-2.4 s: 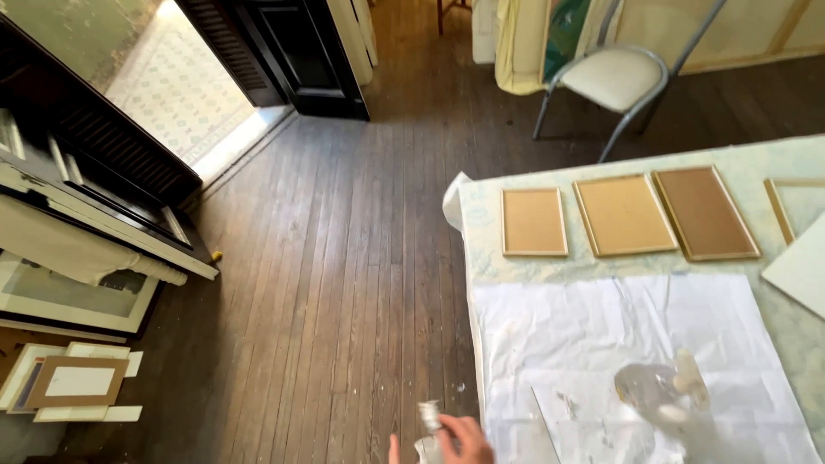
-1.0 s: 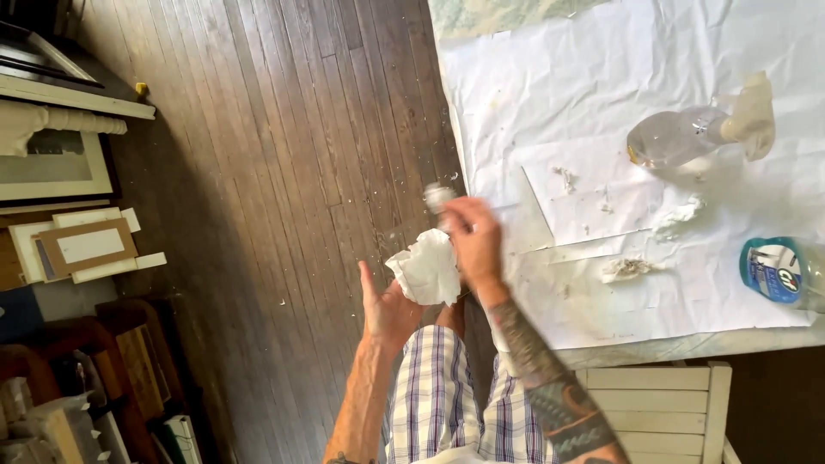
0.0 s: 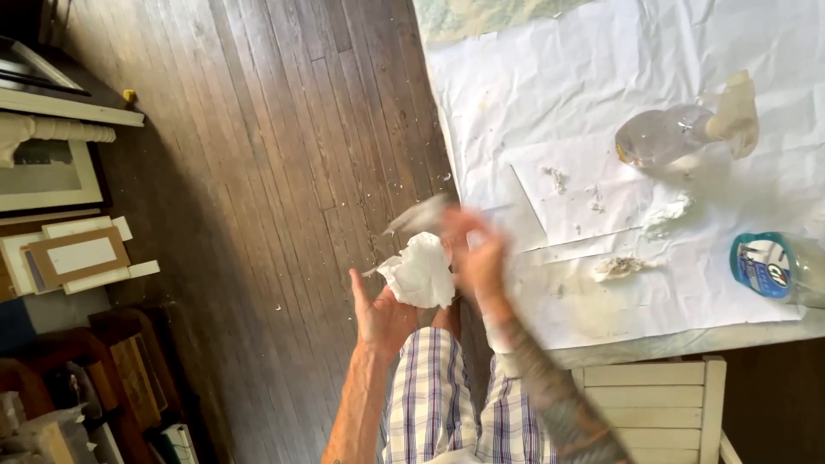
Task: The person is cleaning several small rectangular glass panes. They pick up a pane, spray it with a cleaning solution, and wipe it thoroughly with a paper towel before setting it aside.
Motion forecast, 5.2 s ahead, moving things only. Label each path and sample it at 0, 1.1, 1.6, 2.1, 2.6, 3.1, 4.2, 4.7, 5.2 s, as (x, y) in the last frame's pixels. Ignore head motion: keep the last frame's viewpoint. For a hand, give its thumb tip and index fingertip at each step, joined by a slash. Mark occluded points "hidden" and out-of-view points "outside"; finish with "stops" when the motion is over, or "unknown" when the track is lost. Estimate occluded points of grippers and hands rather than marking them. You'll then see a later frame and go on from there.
clear rectangular glass pane: (425, 251) (417, 268) (429, 261) (438, 263) (438, 267) (428, 270) (415, 275) (417, 269) (417, 263)
folded white paper towel: (419, 271) (420, 273) (417, 270) (419, 274) (422, 273) (409, 284) (405, 286) stops
frayed dirty paper towel wad: (420, 215) (325, 325) (440, 225) (531, 216) (413, 354) (618, 218) stops
spray bottle with blue Cif label: (780, 269) (780, 269) (780, 269) (780, 269) (780, 269) (780, 269) (596, 329) (579, 361) (674, 361)
left hand: (344, 272)/(415, 258) (348, 279)/(397, 266) (346, 273)/(407, 262) (352, 274)/(410, 260) (354, 271)/(412, 261) (381, 284)/(397, 282) (379, 283)/(397, 274) (378, 282)/(395, 270) (378, 283)/(390, 267)
right hand: (462, 214)/(444, 224) (350, 307)/(347, 300) (459, 258)/(457, 248) (540, 228)/(539, 220) (440, 356)/(434, 338) (641, 256)/(657, 241) (553, 349)/(558, 331) (537, 377)/(546, 365) (644, 360)/(651, 360)

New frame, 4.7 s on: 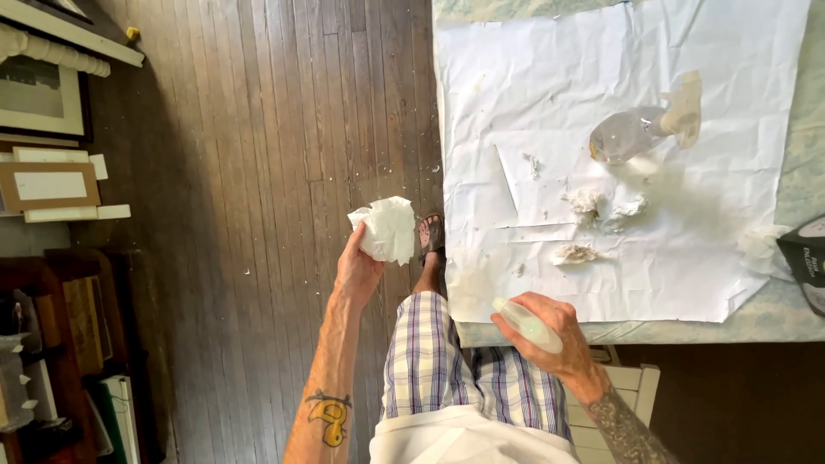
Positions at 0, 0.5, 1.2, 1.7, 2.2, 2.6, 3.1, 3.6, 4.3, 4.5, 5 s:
clear rectangular glass pane: (400, 219) (400, 216) (404, 215) (404, 217) (413, 212) (413, 209) (412, 211) stops
folded white paper towel: (385, 229) (383, 230) (387, 228) (385, 232) (389, 230) (389, 228) (401, 220) (392, 230) (368, 233) (382, 233) (381, 227)
small damp paper towel wad: (625, 209) (625, 209) (625, 209) (636, 214) (519, 163) (496, 155) (336, 195) (495, 162) (362, 170) (491, 149) (438, 178)
spray bottle with blue Cif label: (532, 329) (617, 343) (715, 295) (708, 289) stops
left hand: (361, 222)/(379, 218) (361, 225)/(373, 216) (364, 214)/(374, 216) (362, 212)/(377, 215) (371, 220)/(392, 222) (366, 218)/(388, 219) (360, 226)/(382, 223) (370, 229)/(387, 224) (361, 237)/(374, 230) stops
right hand: (494, 320)/(503, 311) (589, 324)/(596, 326) (717, 299)/(750, 295) (628, 214)/(652, 208) (519, 172)/(530, 160) (493, 167)/(500, 156) (352, 211)/(350, 191) (497, 170)/(505, 160) (383, 188)/(383, 168) (490, 159)/(493, 146) (406, 244)/(409, 230)

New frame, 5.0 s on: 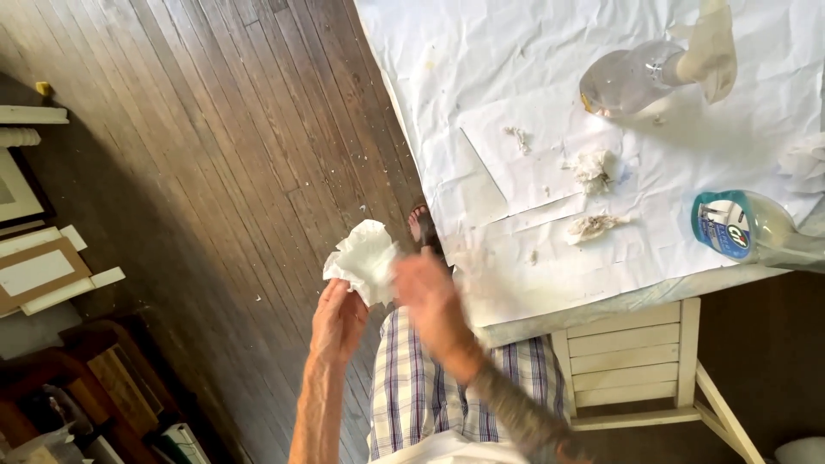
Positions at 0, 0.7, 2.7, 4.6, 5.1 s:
clear rectangular glass pane: (389, 238) (383, 242) (382, 232) (329, 241) (380, 248)
folded white paper towel: (363, 260) (365, 257) (366, 256) (321, 260) (362, 272)
small damp paper towel wad: (409, 197) (318, 302) (298, 320) (552, 238) (552, 238)
crumpled white paper towel: (802, 162) (802, 162) (802, 162) outside (511, 192)
left hand: (340, 282)/(353, 270) (330, 285)/(346, 271) (351, 289)/(340, 264) (323, 295)/(337, 275) (332, 280)/(347, 266)
right hand: (394, 284)/(393, 268) (349, 299)/(342, 288) (347, 317)/(336, 297) outside (515, 190)/(522, 172)

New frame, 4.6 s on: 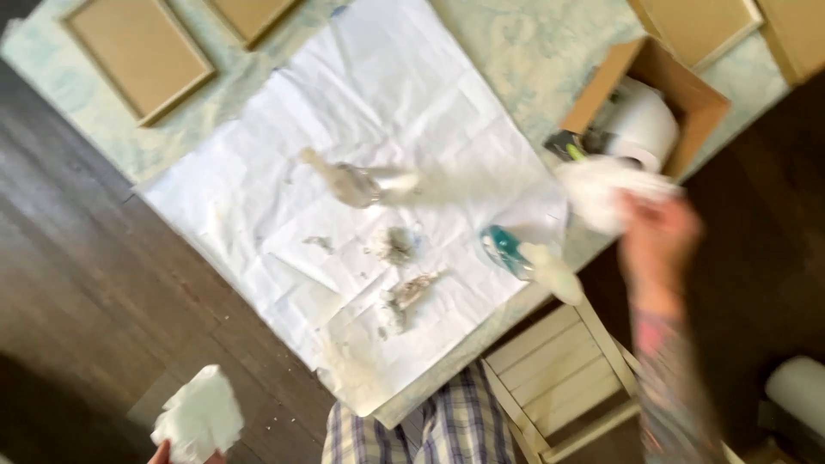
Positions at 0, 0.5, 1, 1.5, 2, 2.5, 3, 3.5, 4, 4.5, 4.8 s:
clear rectangular glass pane: (204, 393) (237, 388) (233, 388) (229, 387) (221, 394) (217, 405) (223, 406) (219, 406) (242, 395) (244, 385) (243, 382)
folded white paper towel: (200, 415) (223, 419) (223, 415) (211, 413) (208, 420) (199, 424) (205, 425) (204, 427) (219, 427) (225, 421) (226, 418)
crumpled white paper towel: (608, 191) (326, 298) (282, 306) (228, 401) (289, 315) (241, 433) (250, 408) (294, 380) (251, 380) (281, 322) (278, 322)
left hand: (207, 450)/(223, 421) (192, 440)/(208, 419) (195, 435)/(210, 417) (184, 438)/(205, 411) (161, 442)/(210, 404) (121, 453)/(209, 402) (125, 449)/(213, 400) (132, 452)/(209, 403) (197, 449)/(214, 418) (204, 446)/(222, 419) (208, 443)/(223, 416)
right hand: (626, 197)/(637, 188) (335, 293)/(339, 274) (303, 293)/(297, 279) (261, 389)/(244, 387) (298, 327)/(285, 324) (244, 426)/(230, 445) (255, 412)/(239, 424) (311, 367)/(296, 375) (265, 385)/(244, 383) (274, 334)/(260, 328) (278, 336)/(263, 330)

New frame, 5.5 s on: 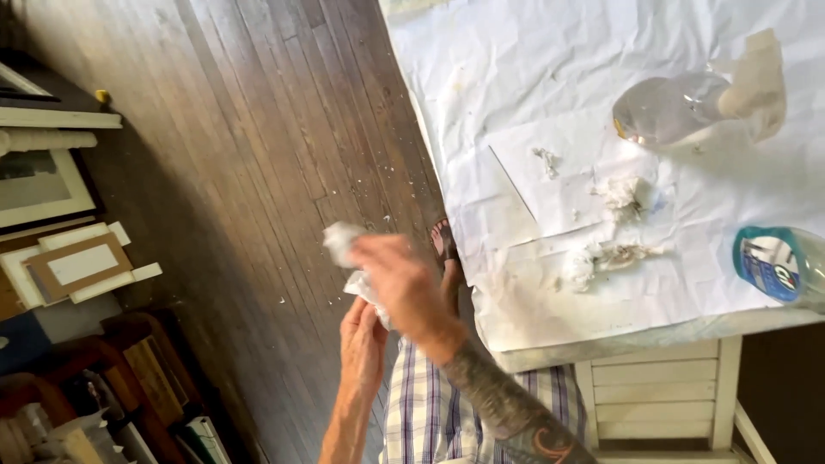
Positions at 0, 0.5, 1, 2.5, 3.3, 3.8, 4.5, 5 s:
folded white paper towel: (369, 291) (385, 278) (381, 283) (376, 281) (378, 279) (383, 284) (378, 279) (378, 286)
crumpled white paper towel: (343, 241) (421, 174) (365, 238) (413, 212) (498, 157) (503, 181) (493, 140) (515, 183)
left hand: (377, 299)/(394, 282) (375, 297)/(391, 285) (371, 292)/(387, 273) (361, 296)/(368, 279) (368, 297)/(374, 277) stops
right hand: (387, 254)/(378, 236) (419, 204)/(414, 192) (399, 249)/(389, 231) (445, 212)/(434, 202) (501, 176)/(491, 161) (513, 204)/(504, 188) (501, 165)/(492, 154) (530, 204)/(517, 187)

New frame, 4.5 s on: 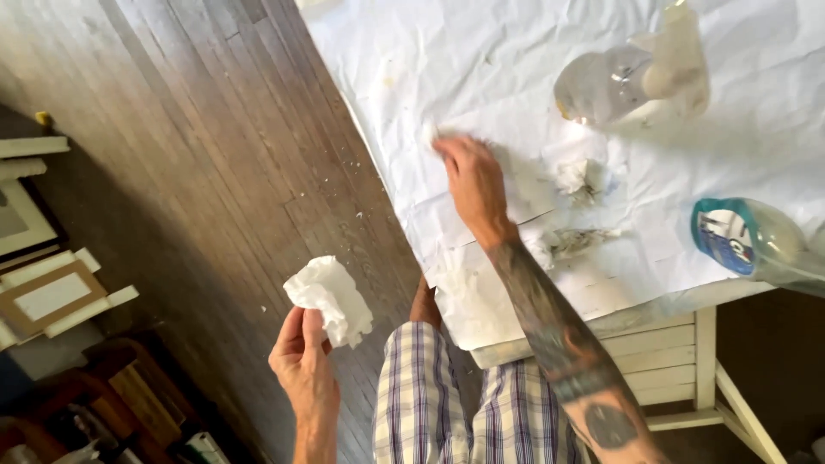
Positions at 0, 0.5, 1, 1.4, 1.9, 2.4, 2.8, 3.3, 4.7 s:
folded white paper towel: (329, 299) (331, 305) (332, 305) (336, 300) (333, 308) (337, 312) (327, 314) (333, 307) (348, 296)
crumpled white paper towel: (438, 135) (465, 179) (436, 221) (448, 184) (318, 244) (386, 191) (309, 250) (478, 211) (198, 366)
left hand: (313, 310)/(323, 296) (320, 313)/(329, 297) (304, 311)/(323, 303) (311, 321)/(326, 302) (313, 327)/(333, 310) (318, 326)/(342, 307) (312, 329)/(326, 313) (314, 329)/(323, 314) (304, 330)/(326, 315)
right hand: (450, 161)/(440, 150) (484, 200)/(468, 184) (438, 244)/(428, 231) (435, 221)/(423, 205) (367, 243)/(346, 242) (395, 215)/(383, 195) (355, 266)/(338, 251) (493, 230)/(477, 216) (270, 352)/(235, 337)

